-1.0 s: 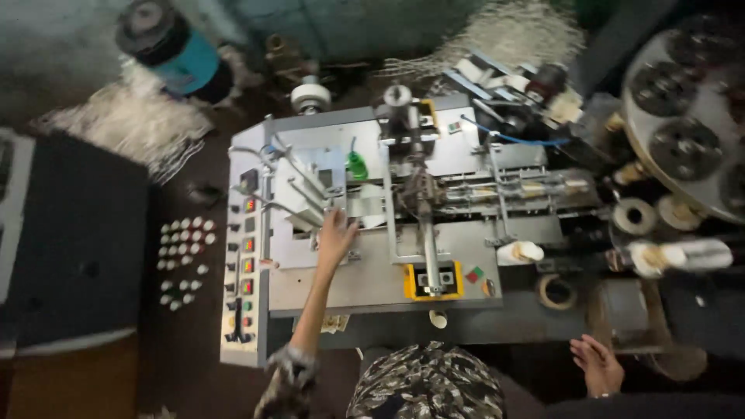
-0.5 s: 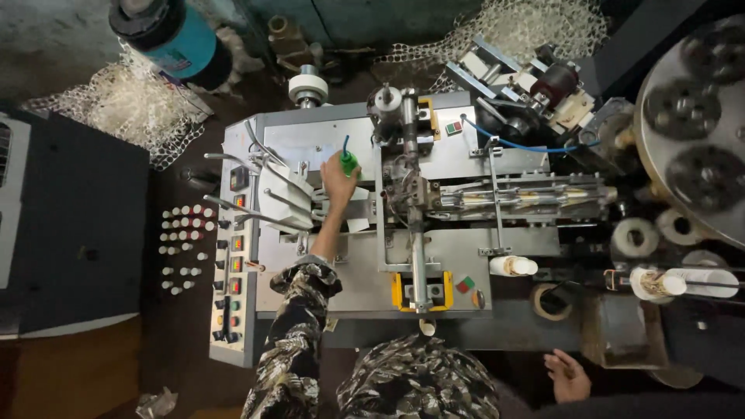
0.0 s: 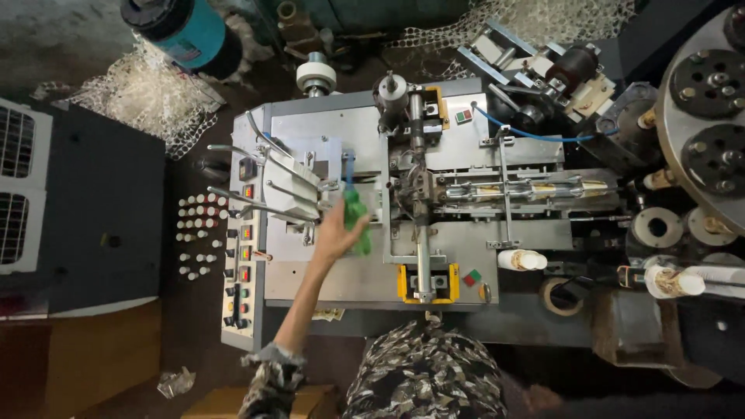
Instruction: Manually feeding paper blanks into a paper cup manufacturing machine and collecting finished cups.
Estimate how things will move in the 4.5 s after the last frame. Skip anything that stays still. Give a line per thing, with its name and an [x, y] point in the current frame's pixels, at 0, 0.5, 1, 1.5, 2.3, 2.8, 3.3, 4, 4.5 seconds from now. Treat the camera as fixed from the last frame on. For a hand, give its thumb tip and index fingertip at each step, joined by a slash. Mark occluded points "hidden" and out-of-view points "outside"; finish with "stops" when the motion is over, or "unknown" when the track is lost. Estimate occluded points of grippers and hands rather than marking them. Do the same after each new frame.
green plastic bottle with blue nozzle: [356, 222] [360, 251] [364, 249] [358, 216] [369, 158] stops
stack of white and yellow paper cups: [719, 280] [719, 280] [719, 280] [719, 280] outside [559, 302] [520, 349] hidden hidden
left hand: [367, 215]/[353, 199] [376, 243]/[361, 227] [380, 240]/[364, 223] [369, 216]/[354, 203] [373, 170]/[350, 150] [435, 295]/[426, 258] [474, 316]/[498, 318] [436, 347]/[434, 328] [400, 388]/[398, 370]
right hand: [540, 385]/[534, 381] [508, 373]/[499, 376] [519, 368]/[517, 377] [637, 352]/[655, 352] outside [558, 334]/[578, 301] [486, 350]/[507, 325] [512, 291]/[524, 282] [488, 330]/[497, 320]

